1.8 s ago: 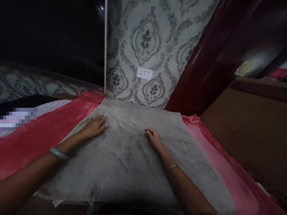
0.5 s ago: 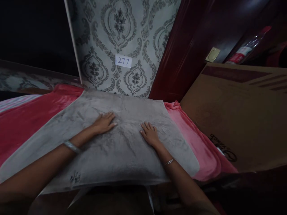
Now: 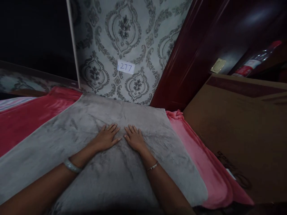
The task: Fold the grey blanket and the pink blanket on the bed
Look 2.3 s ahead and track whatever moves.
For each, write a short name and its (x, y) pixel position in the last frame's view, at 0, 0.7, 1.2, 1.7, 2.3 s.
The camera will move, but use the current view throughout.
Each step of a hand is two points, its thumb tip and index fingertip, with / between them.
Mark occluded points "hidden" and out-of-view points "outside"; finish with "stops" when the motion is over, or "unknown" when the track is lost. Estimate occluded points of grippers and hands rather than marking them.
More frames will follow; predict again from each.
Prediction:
left hand: (121, 138)/(120, 128) (85, 126)/(77, 119) (75, 121)/(74, 116) (76, 113)/(74, 109) (98, 114)/(96, 109)

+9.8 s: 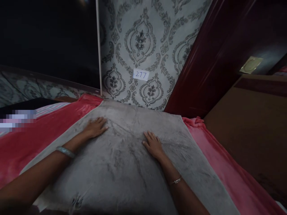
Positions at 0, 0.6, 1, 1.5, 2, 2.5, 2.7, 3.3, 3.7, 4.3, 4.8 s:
left hand: (107, 126)/(106, 120) (96, 115)/(93, 112) (117, 114)/(116, 110) unknown
right hand: (144, 141)/(144, 132) (164, 138)/(165, 132) (158, 130)/(159, 125) (179, 131)/(182, 129) (156, 127)/(159, 123) (169, 120)/(170, 117) (180, 117)/(181, 115) (182, 114)/(182, 116) (175, 115)/(178, 113) (178, 129)/(181, 127) (182, 146)/(185, 141)

